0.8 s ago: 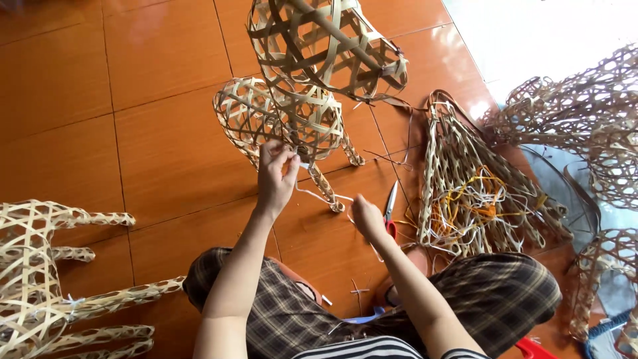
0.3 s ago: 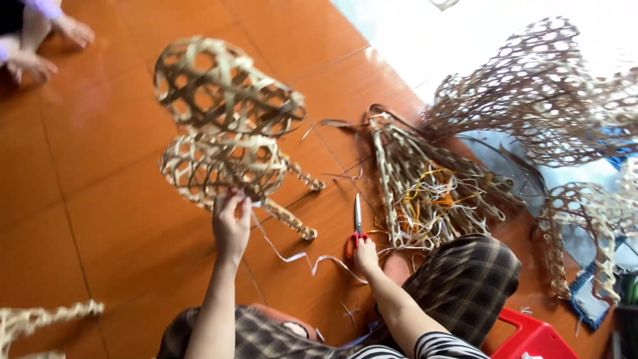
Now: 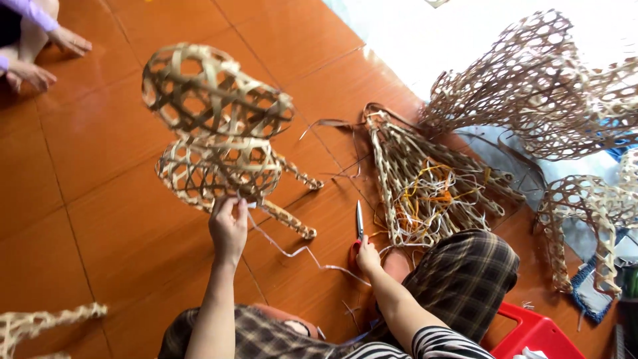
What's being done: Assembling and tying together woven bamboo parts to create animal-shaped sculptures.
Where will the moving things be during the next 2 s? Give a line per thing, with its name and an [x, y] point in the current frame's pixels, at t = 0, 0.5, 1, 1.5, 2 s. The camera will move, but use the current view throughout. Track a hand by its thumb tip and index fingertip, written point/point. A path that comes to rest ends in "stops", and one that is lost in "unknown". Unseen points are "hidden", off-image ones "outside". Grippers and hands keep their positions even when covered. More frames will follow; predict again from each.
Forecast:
red-handled scissors: [360, 234] [359, 233] [303, 229] [276, 204] [363, 233]
white tying string: [304, 249] [309, 258] [317, 257] [312, 248] [318, 308]
left hand: [242, 201]/[241, 201] [253, 200]/[251, 199] [259, 195]/[260, 197] [257, 197]/[260, 197] [243, 212]/[243, 216]
right hand: [357, 248]/[364, 237] [360, 225]/[358, 229] [315, 245]/[310, 239] [282, 214]/[283, 214] [350, 237]/[359, 238]

